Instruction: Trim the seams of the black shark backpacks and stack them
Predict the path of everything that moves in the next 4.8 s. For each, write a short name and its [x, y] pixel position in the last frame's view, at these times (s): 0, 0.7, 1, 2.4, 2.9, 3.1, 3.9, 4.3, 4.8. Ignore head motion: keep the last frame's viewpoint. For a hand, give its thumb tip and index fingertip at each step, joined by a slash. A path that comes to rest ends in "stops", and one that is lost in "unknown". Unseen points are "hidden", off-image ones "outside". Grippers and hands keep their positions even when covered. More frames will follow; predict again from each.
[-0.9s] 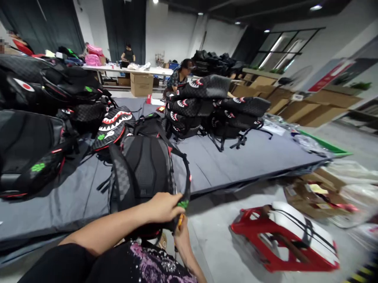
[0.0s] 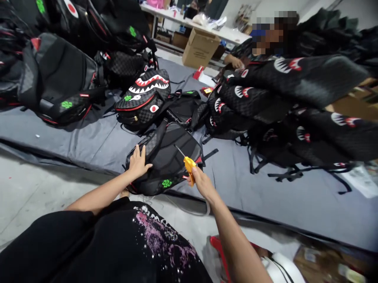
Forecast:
yellow air blow gun: [189, 166] [168, 159] [201, 157] [183, 219] [166, 209] [161, 199] [171, 207] [153, 227] [149, 223]
black shark backpack: [165, 157] [169, 164] [170, 161] [166, 154] [172, 157] [174, 157] [172, 154] [174, 153] [174, 162]
left hand: [150, 165]/[144, 147] [139, 151]/[143, 162] [153, 165]/[149, 151] [133, 153]/[137, 156] [143, 155]/[146, 162] [144, 154]/[148, 163] [142, 151]/[154, 160] [145, 152]/[152, 161] [154, 193]/[167, 189]
right hand: [194, 166]/[189, 172] [174, 152]/[180, 163] [198, 161]/[202, 171] [185, 226]/[183, 231] [164, 215]/[165, 218] [160, 205]/[160, 205] [169, 210]/[169, 213] [153, 231]/[152, 235] [151, 224]/[146, 226]

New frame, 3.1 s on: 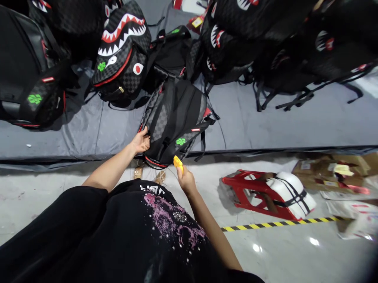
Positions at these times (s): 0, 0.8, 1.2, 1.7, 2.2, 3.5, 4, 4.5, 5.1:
yellow air blow gun: [178, 164] [189, 168] [178, 188] [175, 185] [186, 175] hidden hidden hidden [198, 144]
black shark backpack: [176, 122] [173, 118] [173, 116] [173, 124] [192, 107] [213, 128] [197, 109] [190, 105] [197, 105]
left hand: [146, 127]/[153, 135] [142, 125]/[158, 130] [146, 125]/[157, 131] [169, 160]/[181, 153] [174, 130]/[164, 112] [245, 120]/[231, 122] [215, 106]/[212, 103] [200, 87]/[204, 88] [218, 90]/[213, 93]
right hand: [178, 169]/[178, 169] [188, 170]/[188, 173] [179, 191]/[179, 194] [176, 186]/[171, 189] [187, 183]/[182, 183] unknown

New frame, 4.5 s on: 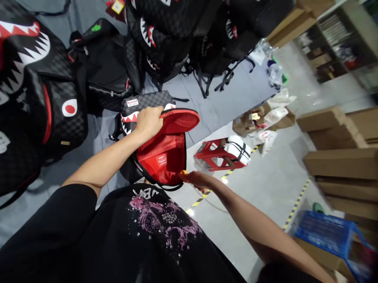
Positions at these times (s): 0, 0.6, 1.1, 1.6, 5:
yellow air blow gun: hidden [175, 166] [180, 166] hidden [195, 112]
black shark backpack: [155, 138] [159, 138] [160, 138] [159, 137] [231, 101]
black shark backpack: [106, 67] [106, 67] [106, 67] [106, 67] [163, 136]
left hand: [158, 118]/[162, 115] [178, 121]/[174, 123] [181, 120]/[174, 122] [178, 120]/[171, 121] [141, 153]/[134, 149]

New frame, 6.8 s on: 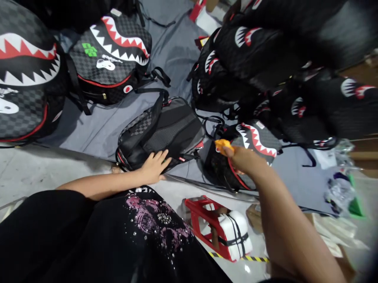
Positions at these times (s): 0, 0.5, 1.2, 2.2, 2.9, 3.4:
yellow air blow gun: [223, 146] [230, 158] [180, 196] hidden [158, 203] hidden
black shark backpack: [161, 135] [165, 136] [168, 138] [170, 134] stops
left hand: [165, 173]/[171, 157] [158, 148]/[159, 146] [131, 126]/[133, 126] [135, 123]/[146, 134] [138, 122]/[152, 133] [145, 135]/[145, 128]
right hand: [218, 149]/[220, 161] [229, 161]/[231, 175] [183, 201]/[182, 206] unknown

